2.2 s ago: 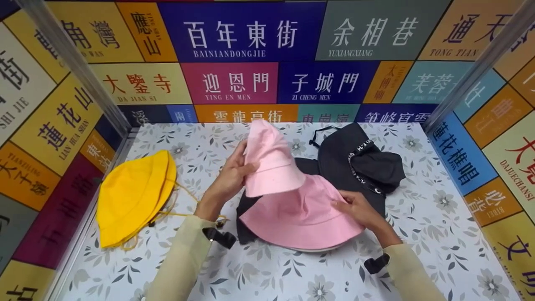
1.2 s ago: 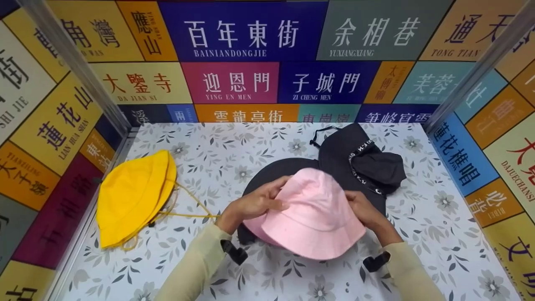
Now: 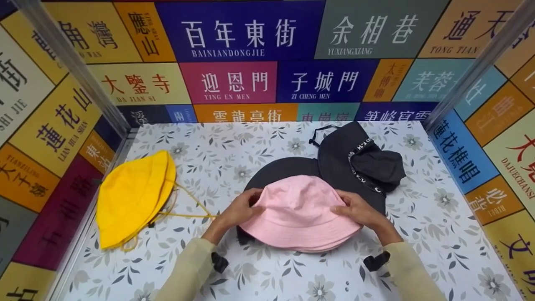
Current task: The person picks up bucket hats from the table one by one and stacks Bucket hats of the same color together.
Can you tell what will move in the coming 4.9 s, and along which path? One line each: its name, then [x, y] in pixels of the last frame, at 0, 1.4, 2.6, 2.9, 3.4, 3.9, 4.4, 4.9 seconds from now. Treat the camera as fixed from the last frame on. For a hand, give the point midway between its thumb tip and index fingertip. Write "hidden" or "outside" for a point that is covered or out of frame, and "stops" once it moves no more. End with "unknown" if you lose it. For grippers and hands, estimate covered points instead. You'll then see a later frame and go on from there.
light pink bucket hat: [299, 211] [297, 212] [285, 198] [273, 188] [253, 175] [230, 165] [220, 155] [211, 153]
left hand: [270, 196] [265, 201] [248, 197] [234, 189] [210, 183] [191, 176] [181, 173] [178, 172]
right hand: [333, 198] [339, 210] [337, 201] [325, 186] [304, 167] [281, 153] [276, 146] [286, 158]

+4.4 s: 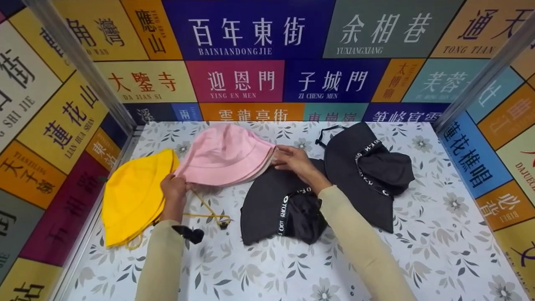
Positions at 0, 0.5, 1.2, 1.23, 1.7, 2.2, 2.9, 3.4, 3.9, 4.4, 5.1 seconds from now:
black bucket hat with lettered band: [283, 205] [283, 205] [283, 205] [283, 205] [283, 205] [283, 205] [283, 205] [291, 199] [290, 202] [289, 202] [297, 193]
left hand: [186, 172] [183, 171] [194, 181] [194, 181] [194, 177] [195, 175] [192, 175] [192, 177] [192, 178] [192, 178] [204, 168]
right hand: [282, 146] [292, 159] [283, 190] [282, 193] [280, 217] [278, 235] [272, 222] [276, 225] [274, 228] [286, 231] [312, 214]

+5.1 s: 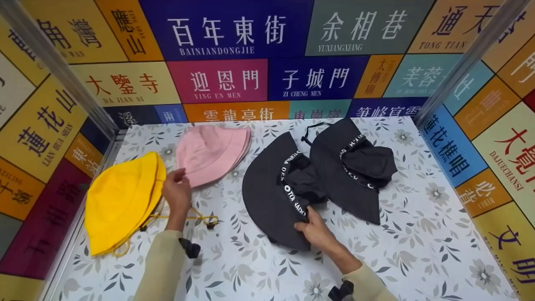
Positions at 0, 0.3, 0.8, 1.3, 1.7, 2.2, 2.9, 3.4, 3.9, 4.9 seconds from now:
black bucket hat with lettered band: [283, 189] [280, 192] [276, 189] [277, 189] [280, 190] [275, 197] [269, 208] [268, 210] [266, 212] [263, 212]
left hand: [191, 170] [217, 168] [232, 157] [230, 155] [232, 169] [231, 183] [226, 205] [224, 202] [221, 198] [222, 197]
right hand: [301, 210] [304, 209] [312, 216] [326, 200] [337, 188] [336, 183] [338, 182] [339, 181] [346, 185] [381, 187]

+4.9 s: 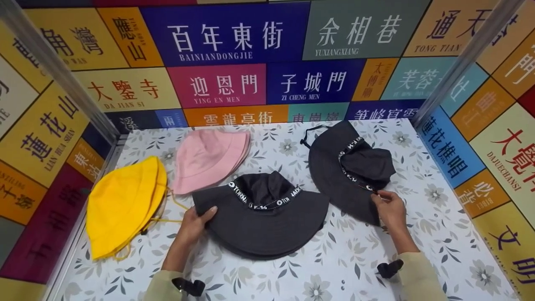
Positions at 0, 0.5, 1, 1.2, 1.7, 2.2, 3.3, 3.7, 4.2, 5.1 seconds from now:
black bucket hat with lettered band and cord: [349, 168] [350, 168] [350, 169] [350, 169] [351, 169] [352, 171] [356, 166] [355, 156] [344, 150] [322, 154]
right hand: [380, 189] [380, 189] [375, 195] [374, 197] [379, 190] [380, 192] [382, 173] [385, 167] [379, 164] [369, 165]

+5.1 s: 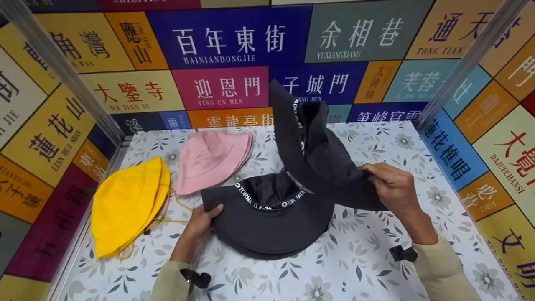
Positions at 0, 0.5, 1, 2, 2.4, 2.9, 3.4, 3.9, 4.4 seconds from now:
black bucket hat with lettered band: [267, 215] [255, 236] hidden hidden hidden hidden hidden hidden hidden
black bucket hat with lettered band and cord: [322, 155] [284, 187] [269, 204] [273, 207] [271, 203] [271, 204] [272, 207] [281, 206] hidden
left hand: [228, 200] [229, 197] [218, 195] [226, 194] [231, 198] [231, 198] [232, 199] [239, 201] unknown
right hand: [370, 167] [342, 184] [320, 192] [312, 185] [313, 176] [312, 186] [319, 193] [329, 188] unknown

